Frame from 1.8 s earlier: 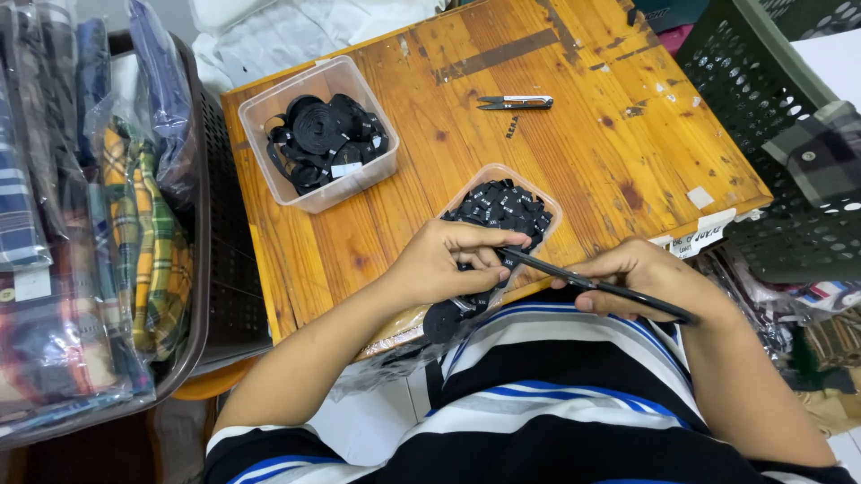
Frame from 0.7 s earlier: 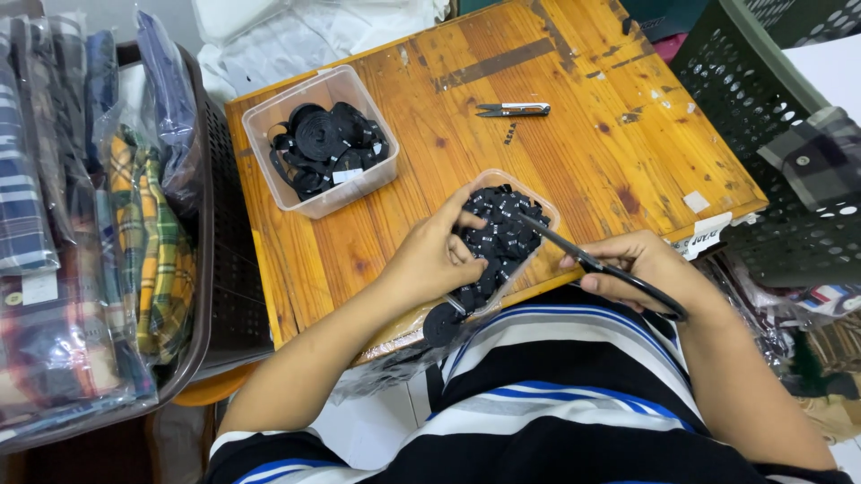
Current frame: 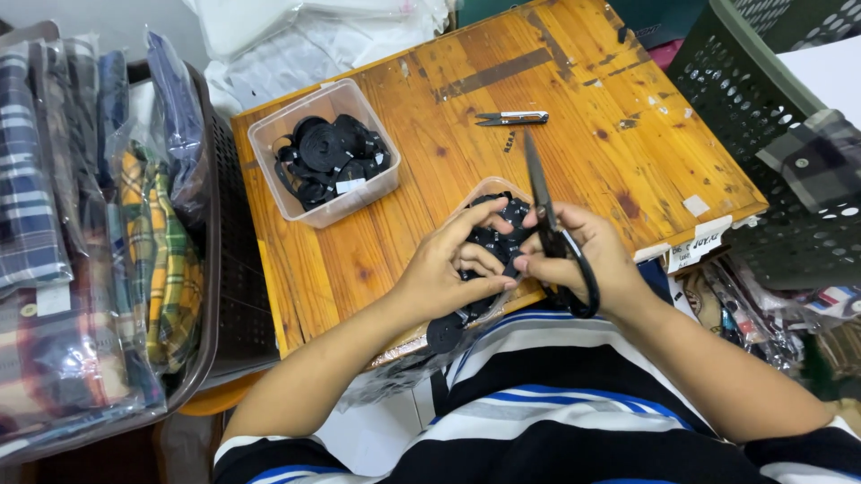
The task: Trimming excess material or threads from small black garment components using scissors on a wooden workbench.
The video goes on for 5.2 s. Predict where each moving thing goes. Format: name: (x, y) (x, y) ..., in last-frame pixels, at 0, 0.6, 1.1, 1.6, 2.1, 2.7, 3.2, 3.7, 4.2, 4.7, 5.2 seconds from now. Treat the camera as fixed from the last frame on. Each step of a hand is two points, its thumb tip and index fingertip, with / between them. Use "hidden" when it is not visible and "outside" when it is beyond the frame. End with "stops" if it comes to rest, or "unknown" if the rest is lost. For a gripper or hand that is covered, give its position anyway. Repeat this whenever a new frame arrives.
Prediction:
large black scissors: (552, 231) (562, 203) (570, 201) (590, 229) (599, 302) (588, 293) (585, 291) (581, 291) (586, 263) (545, 232) (564, 217)
black size-label ribbon: (511, 269) (512, 269) (510, 266) (502, 264) (505, 258) (508, 258) (508, 259) (507, 264) (483, 289) (507, 263) (516, 273)
left hand: (512, 287)/(504, 205) (508, 289)/(519, 251) (505, 281)/(517, 254) (502, 279)/(516, 248) (501, 279)/(512, 235) (507, 281)/(518, 229) (506, 284)/(519, 238) (510, 284)/(523, 239) (491, 277)/(481, 205) (514, 287)/(504, 210) (515, 298)/(529, 251)
right hand: (518, 268)/(520, 222) (529, 243)/(540, 204) (530, 240)/(546, 201) (578, 280)/(565, 229) (585, 329)/(567, 296) (567, 312)/(553, 294) (568, 311)/(554, 293) (571, 316)/(559, 296) (573, 281)/(560, 264) (516, 267)/(516, 223) (530, 254)/(537, 214)

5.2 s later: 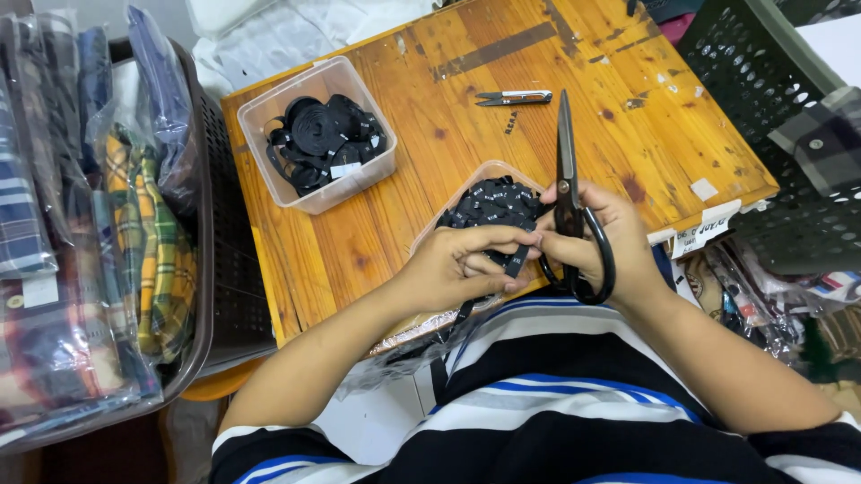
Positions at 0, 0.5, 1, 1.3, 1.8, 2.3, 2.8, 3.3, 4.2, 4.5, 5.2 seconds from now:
large black scissors: (568, 202) (642, 271) (601, 289) (598, 288) (594, 277) (589, 242) (549, 235) (601, 178) (565, 208) (611, 218) (611, 296)
black size-label ribbon: (517, 261) (507, 254) (509, 261) (509, 263) (503, 271) (486, 288) (510, 267) (527, 245) (514, 271) stops
left hand: (516, 287)/(531, 238) (507, 283)/(526, 225) (510, 290)/(532, 233) (511, 289)/(533, 235) (508, 290)/(531, 229) (505, 277)/(486, 184) (514, 292)/(506, 193) (511, 273)/(524, 219) (519, 295)/(530, 252) (520, 295)/(530, 249) (512, 304)/(530, 246)
right hand: (532, 242)/(540, 199) (630, 299)/(597, 254) (581, 315)/(560, 287) (579, 312)/(559, 288) (583, 307)/(565, 275) (573, 267)/(560, 238) (517, 272)/(518, 221) (552, 231)/(571, 178) (535, 250)/(541, 204) (609, 280)/(570, 206) (604, 330)/(573, 284)

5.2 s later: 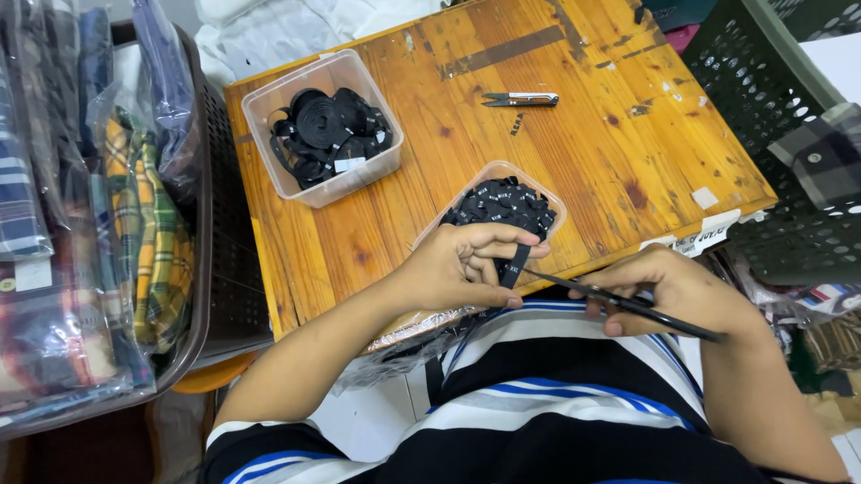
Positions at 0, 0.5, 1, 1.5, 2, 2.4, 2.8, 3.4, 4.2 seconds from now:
large black scissors: (612, 298) (597, 294) (594, 294) (602, 260) (551, 239) (619, 180) (643, 199) (587, 222) (583, 219)
black size-label ribbon: (514, 269) (515, 271) (514, 276) (490, 286) (515, 269) (534, 246) (495, 254) (531, 249) (531, 315)
left hand: (517, 304)/(536, 246) (519, 307)/(541, 248) (518, 310)/(540, 251) (504, 277)/(495, 186) (523, 295)/(512, 192) (518, 295)/(527, 227) (511, 258)/(518, 236) (524, 278)/(543, 225) (531, 277)/(541, 259)
right hand: (605, 332)/(575, 286) (583, 324)/(561, 290) (581, 324)/(563, 293) (588, 288)/(573, 255) (519, 273)/(522, 226) (561, 222)/(586, 174) (597, 216)/(619, 183) (546, 238)/(568, 204) (529, 268)/(552, 214)

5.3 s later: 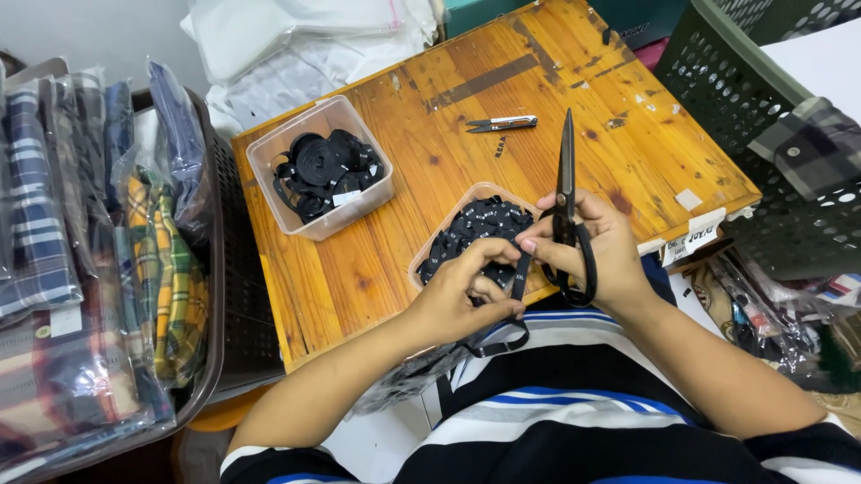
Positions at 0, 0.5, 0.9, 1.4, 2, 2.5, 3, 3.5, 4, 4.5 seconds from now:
large black scissors: (565, 212) (627, 240) (621, 289) (606, 291) (600, 287) (595, 279) (599, 251) (569, 250) (549, 218) (551, 214)
black size-label ribbon: (519, 282) (510, 277) (511, 273) (510, 278) (509, 279) (505, 318) (496, 319) (511, 317) (510, 272) (515, 287)
left hand: (520, 309)/(519, 250) (513, 301)/(528, 248) (513, 306)/(525, 241) (515, 307)/(527, 244) (513, 302)/(525, 242) (508, 307)/(521, 238) (494, 293)/(461, 202) (501, 287)/(475, 192) (511, 294)/(498, 221) (513, 306)/(522, 265)
right hand: (520, 246)/(537, 204) (614, 285)/(569, 217) (614, 323)/(581, 282) (589, 318)/(561, 284) (588, 311)/(566, 289) (588, 303)/(561, 281) (587, 273)/(566, 245) (545, 274)/(534, 227) (520, 254)/(524, 206) (524, 250)/(525, 206)

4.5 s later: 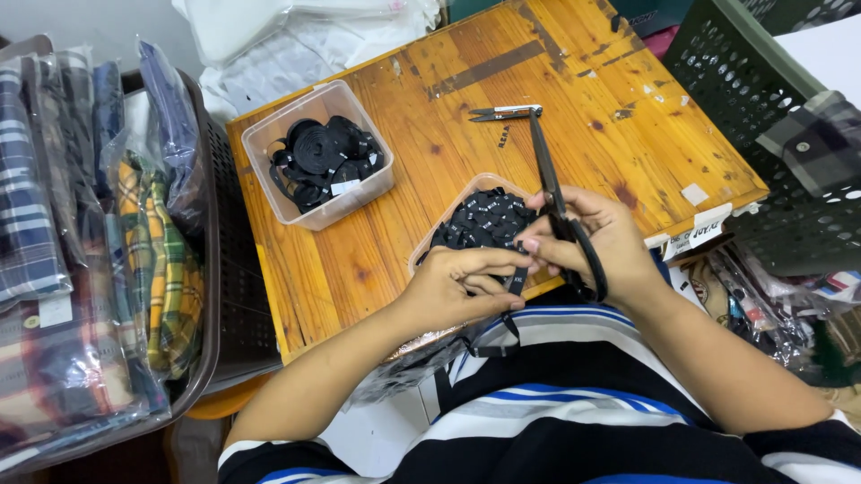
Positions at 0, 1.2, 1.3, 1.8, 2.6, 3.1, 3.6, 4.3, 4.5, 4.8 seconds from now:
large black scissors: (556, 210) (604, 292) (605, 292) (602, 281) (550, 250) (556, 234) (556, 215) (621, 296) (609, 294) (603, 292)
black size-label ribbon: (517, 284) (508, 281) (509, 281) (496, 314) (513, 280) (515, 277) (518, 293) (509, 286) stops
left hand: (515, 303)/(524, 261) (514, 304)/(526, 255) (513, 304)/(524, 254) (511, 300)/(517, 237) (516, 296)/(499, 201) (516, 294)/(508, 222) (519, 312)/(526, 273) (514, 307)/(523, 255) (515, 308)/(526, 257) (517, 308)/(527, 263)
right hand: (527, 246)/(529, 201) (585, 321)/(561, 289) (586, 321)/(562, 291) (594, 313)/(573, 286) (525, 287)/(522, 248) (521, 274)/(525, 232) (527, 257)/(532, 216) (606, 326)/(576, 295) (590, 322)/(561, 295) (586, 320)/(562, 297)

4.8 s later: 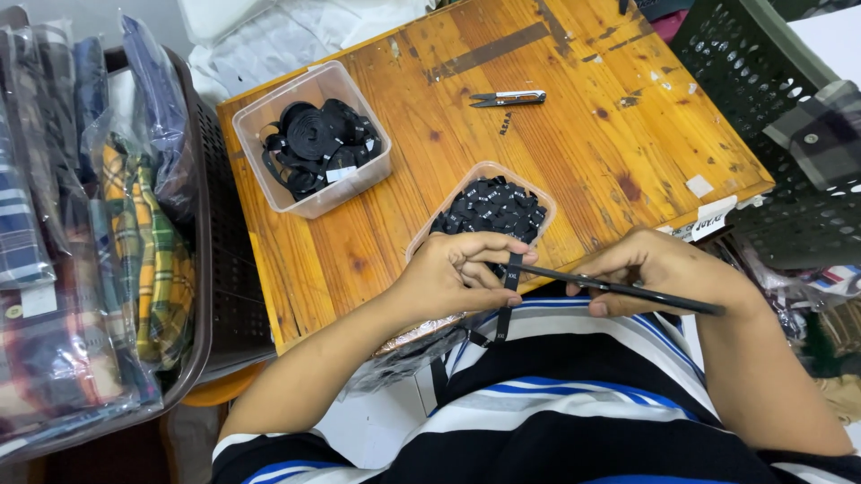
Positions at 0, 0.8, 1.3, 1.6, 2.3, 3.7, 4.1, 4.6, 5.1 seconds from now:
large black scissors: (605, 285) (607, 271) (596, 235) (546, 219) (568, 200) (599, 283) (597, 281) (596, 266) (556, 228)
black size-label ribbon: (511, 280) (495, 309) (493, 297) (507, 262) (520, 276) (514, 277) (513, 277) (495, 284) (512, 270)
left hand: (517, 301)/(529, 255) (508, 293)/(512, 209) (507, 283)/(489, 185) (512, 275)/(493, 194) (517, 300)/(525, 260) (516, 301)/(532, 255) (515, 304)/(531, 251) (501, 265)/(487, 192) (512, 288)/(505, 203)
right hand: (586, 313)/(563, 289) (602, 304)/(574, 278) (577, 259)/(563, 229) (512, 264)/(519, 220) (535, 230)/(535, 193) (584, 314)/(560, 284) (583, 314)/(559, 283) (596, 324)/(561, 263) (522, 272)/(528, 227)

